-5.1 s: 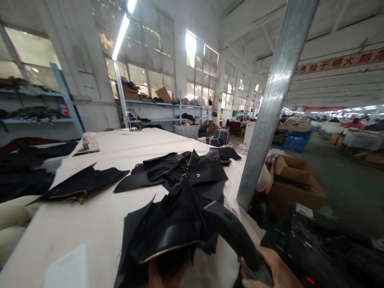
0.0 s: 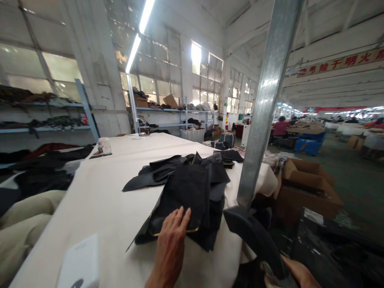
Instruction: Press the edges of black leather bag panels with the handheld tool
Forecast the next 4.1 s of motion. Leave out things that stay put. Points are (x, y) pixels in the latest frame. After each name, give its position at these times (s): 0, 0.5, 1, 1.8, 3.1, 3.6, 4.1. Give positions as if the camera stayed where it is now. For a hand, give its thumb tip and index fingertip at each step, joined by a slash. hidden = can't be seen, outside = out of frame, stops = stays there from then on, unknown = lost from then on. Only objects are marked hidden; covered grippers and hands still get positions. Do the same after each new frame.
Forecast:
black handheld pressing tool: hidden hidden (235, 259) (227, 241) hidden (176, 220) (169, 228)
black leather zippered panel: (180, 200) (180, 218) (178, 216) (177, 219) (183, 215) (180, 208) (183, 212)
left hand: (178, 228)/(189, 210) (185, 248)/(196, 229) (184, 249)/(196, 229) (183, 248)/(195, 229) (149, 233)/(156, 230) (148, 231)/(156, 232) (150, 236)/(158, 233)

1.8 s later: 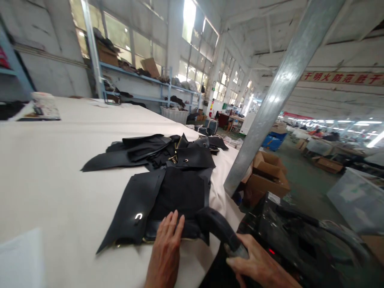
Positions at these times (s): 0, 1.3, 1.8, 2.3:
black handheld pressing tool: (221, 229) hidden (168, 211) (157, 220)
black leather zippered panel: (162, 206) (172, 203) (171, 196) (173, 200)
left hand: (169, 237)/(184, 216) (129, 226)/(136, 220) (128, 226)/(137, 224) (130, 231)/(139, 224)

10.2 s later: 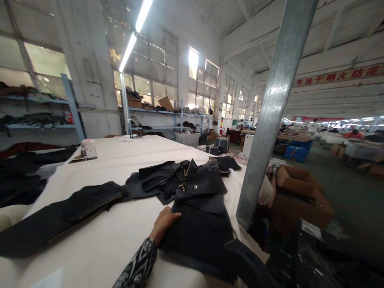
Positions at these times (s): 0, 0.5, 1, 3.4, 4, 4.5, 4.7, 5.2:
black handheld pressing tool: hidden hidden outside hidden (207, 257) (183, 256) (178, 244) (218, 249)
black leather zippered panel: hidden (190, 251) (194, 254) (193, 253) (192, 252) (196, 247) (201, 247) (196, 259)

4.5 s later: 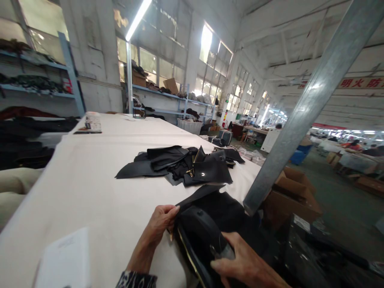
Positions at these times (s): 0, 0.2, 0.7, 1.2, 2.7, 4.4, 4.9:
black handheld pressing tool: (205, 230) (202, 219) (239, 227) (216, 236) (216, 230) hidden hidden
black leather zippered panel: (213, 224) (217, 224) (210, 233) (211, 228) (208, 227) hidden hidden
left hand: (180, 204)/(173, 220) (180, 205)/(175, 220) (191, 225)/(190, 233) (186, 250)/(192, 245) (185, 249)/(191, 249) unknown
right hand: (217, 266)/(213, 259) (208, 246)/(208, 247) (246, 258)/(249, 261) (226, 266)/(226, 261) (233, 256)/(227, 242) unknown

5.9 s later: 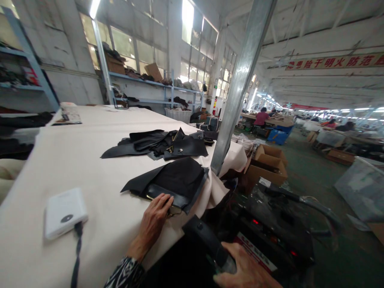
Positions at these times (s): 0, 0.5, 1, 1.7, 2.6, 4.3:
black handheld pressing tool: (208, 240) (205, 221) (191, 204) (189, 203) (204, 193) (178, 177)
black leather zippered panel: (169, 183) (171, 183) (171, 184) (168, 186) (168, 189) (169, 192)
left hand: (168, 208)/(174, 198) (166, 210)/(172, 198) (164, 209)/(172, 198) (163, 210)/(172, 198) (165, 208)/(172, 197) (146, 181)/(150, 184)
right hand: (222, 282)/(217, 251) (213, 254)/(213, 246) (199, 227)/(199, 226) (196, 226)/(198, 223) (207, 212)/(208, 212) (181, 191)/(184, 190)

